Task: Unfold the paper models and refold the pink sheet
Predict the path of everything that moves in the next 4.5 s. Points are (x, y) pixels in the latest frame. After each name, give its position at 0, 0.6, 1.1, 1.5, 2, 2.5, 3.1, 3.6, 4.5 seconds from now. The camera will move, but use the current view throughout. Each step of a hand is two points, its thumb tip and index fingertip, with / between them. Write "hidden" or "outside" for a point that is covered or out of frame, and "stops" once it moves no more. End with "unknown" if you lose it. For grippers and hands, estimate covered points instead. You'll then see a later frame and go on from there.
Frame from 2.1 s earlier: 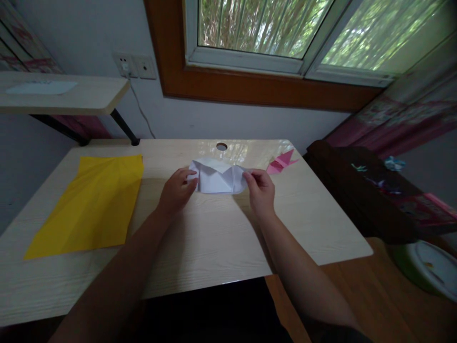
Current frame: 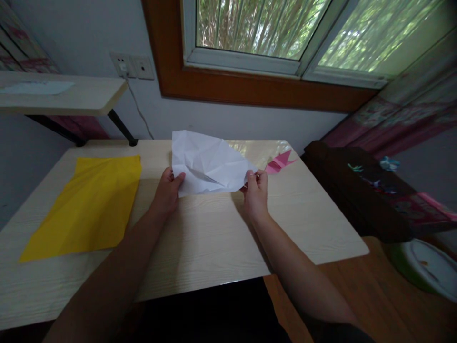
white origami paper: (209, 166) (202, 170) (204, 166) (207, 166) (212, 170) (206, 178) (196, 183) (196, 181) (189, 184)
left hand: (186, 174)/(182, 170) (180, 171)/(174, 167) (181, 173)/(171, 166) (185, 176)/(177, 167) (180, 175)/(177, 167) (169, 177)/(166, 164) (180, 183)/(184, 175) (173, 180)/(184, 162) (201, 196)/(199, 180)
right hand: (249, 173)/(251, 175) (220, 188)/(225, 177) (226, 184)/(232, 178) (232, 182)/(237, 174) (249, 177)/(252, 170) (246, 178)/(246, 171) (232, 188)/(227, 182) (227, 188)/(227, 180) (228, 190)/(226, 181)

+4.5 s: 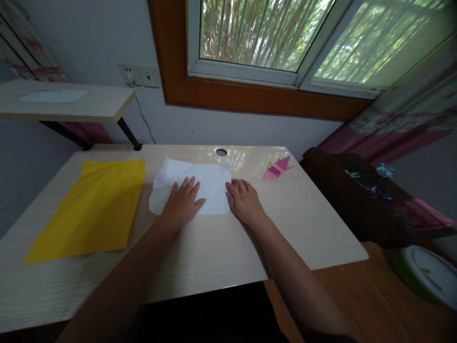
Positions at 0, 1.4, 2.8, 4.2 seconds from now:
white origami paper: (191, 188) (193, 188) (195, 190) (206, 186)
left hand: (203, 200)/(201, 184) (187, 189)/(181, 175) (186, 186)/(180, 173) (179, 174)/(186, 173)
right hand: (229, 194)/(227, 185) (222, 203)/(231, 210) (239, 214)/(234, 191) (252, 191)/(249, 188)

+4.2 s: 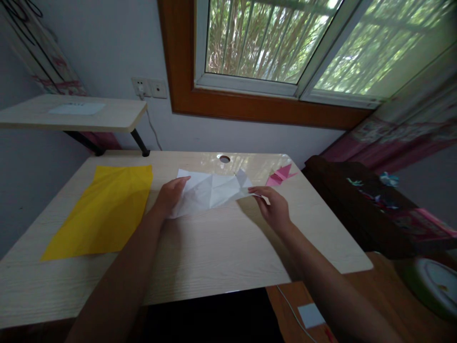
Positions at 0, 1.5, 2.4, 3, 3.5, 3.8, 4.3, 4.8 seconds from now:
white origami paper: (210, 191) (203, 205) (202, 204) (202, 205) (205, 205) (204, 204) (204, 205) (206, 215)
left hand: (185, 180)/(191, 179) (177, 188)/(180, 180) (195, 193)/(184, 180) (214, 203)/(215, 189) (189, 186)/(183, 174) (183, 182)/(177, 172) (208, 187)/(211, 179) (208, 193)/(208, 182)
right hand: (255, 197)/(252, 195) (216, 205)/(218, 190) (221, 205)/(226, 187) (227, 203)/(227, 188) (236, 208)/(236, 193) (239, 209)/(239, 194) (239, 212)/(237, 198) (241, 209)/(237, 197)

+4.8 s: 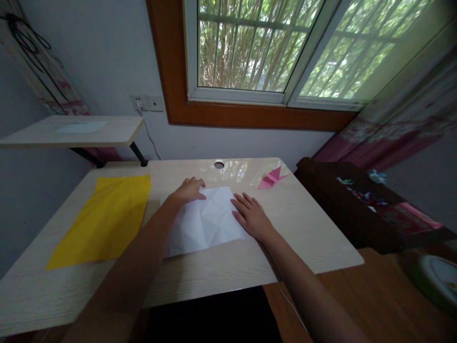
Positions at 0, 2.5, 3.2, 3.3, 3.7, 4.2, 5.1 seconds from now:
white origami paper: (203, 220) (107, 209) (102, 210) stops
pink paper crane: (271, 179) (271, 179) (271, 179) (271, 179) (271, 179) (256, 182) (223, 189)
left hand: (204, 199)/(204, 187) (138, 180)/(138, 171) (141, 185)/(142, 177) (140, 185)/(141, 177) (139, 183)/(141, 176) (189, 202)/(195, 197) (197, 203)/(200, 191)
right hand: (235, 213)/(232, 201) (238, 211)/(234, 202) (238, 211)/(234, 203) (238, 211)/(234, 203) (247, 202)/(245, 190) unknown

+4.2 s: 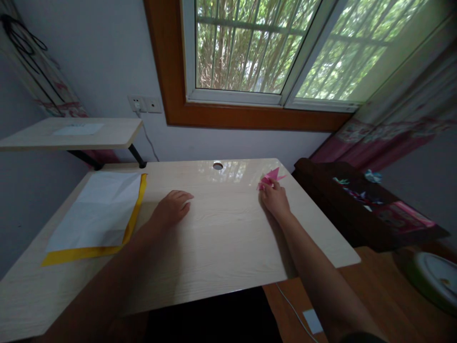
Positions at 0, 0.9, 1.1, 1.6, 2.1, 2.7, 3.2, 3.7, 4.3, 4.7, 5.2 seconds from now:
pink paper crane: (254, 183) (222, 190) (212, 194) (213, 197) (210, 203) (205, 210) (208, 210) (213, 204) (205, 207) (202, 204) (204, 198)
left hand: (189, 203)/(194, 198) (196, 204)/(199, 193) (199, 206)/(199, 196) (201, 207)/(202, 207) (202, 211)/(203, 197) (200, 205)/(199, 207) (203, 208)/(201, 200) (204, 213)/(207, 203) (198, 204)/(199, 203) (194, 200)/(195, 202) (191, 199)/(193, 199)

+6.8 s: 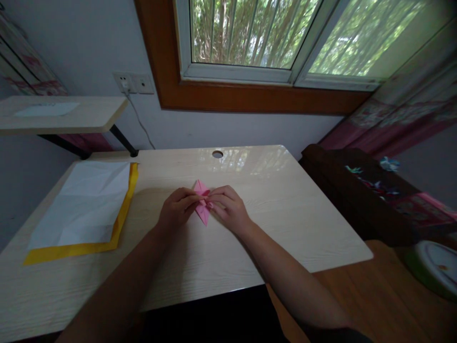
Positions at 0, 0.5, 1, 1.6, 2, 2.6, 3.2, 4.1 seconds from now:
pink paper crane: (202, 202) (206, 203) (207, 203) (211, 201) (212, 196) (203, 193) (203, 187) (200, 193)
left hand: (198, 202)/(203, 198) (193, 196)/(197, 194) (196, 197)/(199, 194) (200, 201)/(204, 197) (203, 205)/(206, 201) (199, 200)/(201, 201) (194, 194)/(194, 194) (188, 195)/(187, 196)
right hand: (209, 204)/(204, 201) (213, 198)/(212, 195) (214, 198)/(213, 195) (218, 192)/(219, 191) (221, 187)/(223, 186) (211, 199)/(210, 192) (217, 192)/(216, 192) (215, 206)/(207, 200)

